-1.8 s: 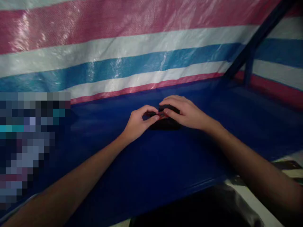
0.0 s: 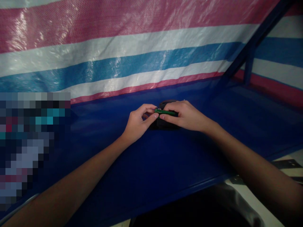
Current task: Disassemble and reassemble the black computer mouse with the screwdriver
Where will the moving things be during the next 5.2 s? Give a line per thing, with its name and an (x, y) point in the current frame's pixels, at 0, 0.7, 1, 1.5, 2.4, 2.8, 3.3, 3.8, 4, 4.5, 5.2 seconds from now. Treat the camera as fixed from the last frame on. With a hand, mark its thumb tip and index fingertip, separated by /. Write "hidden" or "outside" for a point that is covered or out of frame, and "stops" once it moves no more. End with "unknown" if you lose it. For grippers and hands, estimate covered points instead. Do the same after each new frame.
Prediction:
small green and orange circuit board: (165, 112) (165, 114) (165, 115) (163, 111) (162, 112) (162, 113) (160, 113) (158, 106) (159, 105) (152, 105) (159, 108)
left hand: (157, 115)/(157, 109) (159, 117)/(159, 113) (159, 117)/(159, 113) (160, 115)/(158, 108) (160, 117)/(160, 112) (160, 117)/(160, 111) (155, 113)/(161, 105) (154, 111)/(153, 109) (158, 114)/(156, 106) (150, 109)/(151, 99) (157, 115)/(157, 107)
right hand: (161, 116)/(166, 119) (162, 117)/(160, 113) (161, 117)/(155, 114) (163, 115)/(162, 110) (163, 116)/(159, 110) (163, 117)/(165, 114) (158, 122)/(162, 126) (159, 124)/(152, 118) (161, 120)/(153, 115) (161, 119)/(150, 113) (158, 114)/(163, 119)

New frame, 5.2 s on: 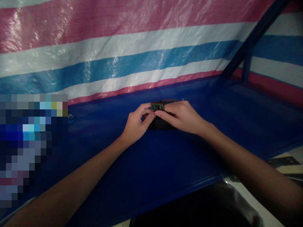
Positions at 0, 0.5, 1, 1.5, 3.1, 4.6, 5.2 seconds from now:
small green and orange circuit board: (158, 107) (155, 113) (157, 118) (160, 123) (159, 126) stops
black mouse top shell: (169, 102) (169, 102) (169, 102) (169, 102) (168, 104) (164, 107) (162, 119)
left hand: (155, 115)/(155, 107) (156, 116)/(156, 116) (146, 117)/(147, 107) (147, 120)/(152, 112) unknown
right hand: (156, 114)/(161, 119) (156, 119)/(162, 116) (158, 122)/(158, 122) (162, 125)/(161, 126) (168, 108)/(166, 103) (162, 115)/(159, 100) (160, 129)/(155, 114)

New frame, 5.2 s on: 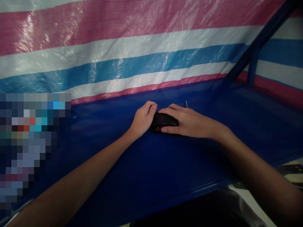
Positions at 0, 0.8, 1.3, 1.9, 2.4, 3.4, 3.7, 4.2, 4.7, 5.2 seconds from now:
black mouse top shell: (165, 120) (168, 116) (171, 116) (171, 117) (172, 117) (172, 119) stops
black mouse base with label: (166, 130) (169, 122) (172, 123) (172, 124) (173, 124) (172, 126) stops
left hand: (155, 105)/(158, 107) (170, 123)/(167, 108) (170, 128)/(167, 107) (170, 128)/(167, 108) (170, 129)/(167, 108) (171, 131)/(168, 111) (170, 130)/(168, 112) (169, 130)/(168, 112) (168, 130)/(168, 109) (168, 130)/(167, 110)
right hand: (163, 130)/(158, 116) (169, 126)/(163, 112) (176, 126)/(165, 111) (176, 126)/(165, 112) (178, 127)/(166, 113) (176, 128)/(166, 115) (176, 129)/(166, 114) (178, 131)/(167, 114) stops

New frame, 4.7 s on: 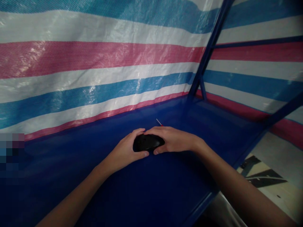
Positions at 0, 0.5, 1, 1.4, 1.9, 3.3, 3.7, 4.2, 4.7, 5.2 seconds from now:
black mouse top shell: (148, 143) (148, 143) (147, 142) (148, 139) (145, 141) (145, 141) (145, 141) (143, 143) (157, 138) hidden
black mouse base with label: (150, 149) (150, 150) (148, 149) (147, 148) (143, 149) (142, 149) (142, 149) (144, 151) (155, 148) (138, 155)
left hand: (147, 153)/(145, 130) (147, 153)/(144, 131) (147, 153)/(143, 128) (135, 128)/(145, 130) (135, 133)/(144, 134) (133, 132)/(141, 133) (134, 131)/(141, 133) (134, 132)/(140, 132) (154, 142)/(157, 137) (144, 131)/(146, 136)
right hand: (155, 155)/(143, 137) (156, 154)/(144, 138) (154, 154)/(143, 136) (152, 152)/(140, 133) (144, 153)/(136, 135) (144, 152)/(137, 136) (144, 153)/(137, 136) (146, 159)/(135, 134) (159, 148)/(159, 134) (157, 112)/(158, 115)

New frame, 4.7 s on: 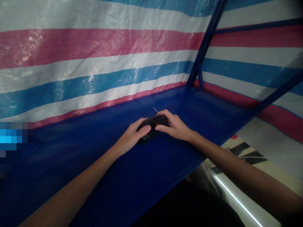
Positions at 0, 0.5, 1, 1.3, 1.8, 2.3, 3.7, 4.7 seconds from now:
black mouse base with label: (151, 131) (137, 136) (139, 138) (139, 138) (141, 137) (144, 138) (143, 139) (143, 136)
left hand: (150, 125)/(153, 122) (141, 116)/(144, 121) (146, 120)/(148, 121) (146, 120)/(148, 121) (144, 123)/(148, 118) (148, 123)/(151, 119) (148, 125)/(151, 120) (145, 123)/(147, 120)
right hand: (155, 130)/(155, 119) (155, 101)/(155, 104) (162, 121)/(159, 122) (161, 122)/(160, 123) (159, 120)/(158, 123) (150, 124)/(152, 125) (154, 116)/(156, 111) (163, 112)/(164, 109)

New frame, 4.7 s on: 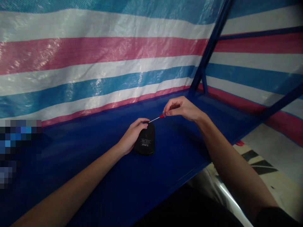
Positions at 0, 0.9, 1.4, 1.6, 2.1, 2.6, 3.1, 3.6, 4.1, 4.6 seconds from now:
black mouse base with label: (145, 138) (145, 142) (145, 142) (145, 142) stops
screwdriver with translucent purple and red handle: (162, 116) (142, 107) (144, 110) (151, 109) (150, 110) (152, 109) (152, 110) (153, 110) (151, 110) (151, 110)
left hand: (148, 125)/(150, 122) (152, 126)/(153, 127) (152, 125)/(155, 126) (152, 126)/(155, 126) (152, 127)/(155, 125) (153, 128)/(155, 124) (154, 130)/(156, 125) stops
right hand: (166, 115)/(167, 112) (132, 110)/(137, 118) (143, 104)/(141, 98) (142, 105)/(147, 98) (148, 92)/(149, 97) (150, 90)/(150, 99) (147, 92)/(148, 100) (153, 87)/(149, 104) (145, 98)/(147, 101) (145, 95)/(147, 100)

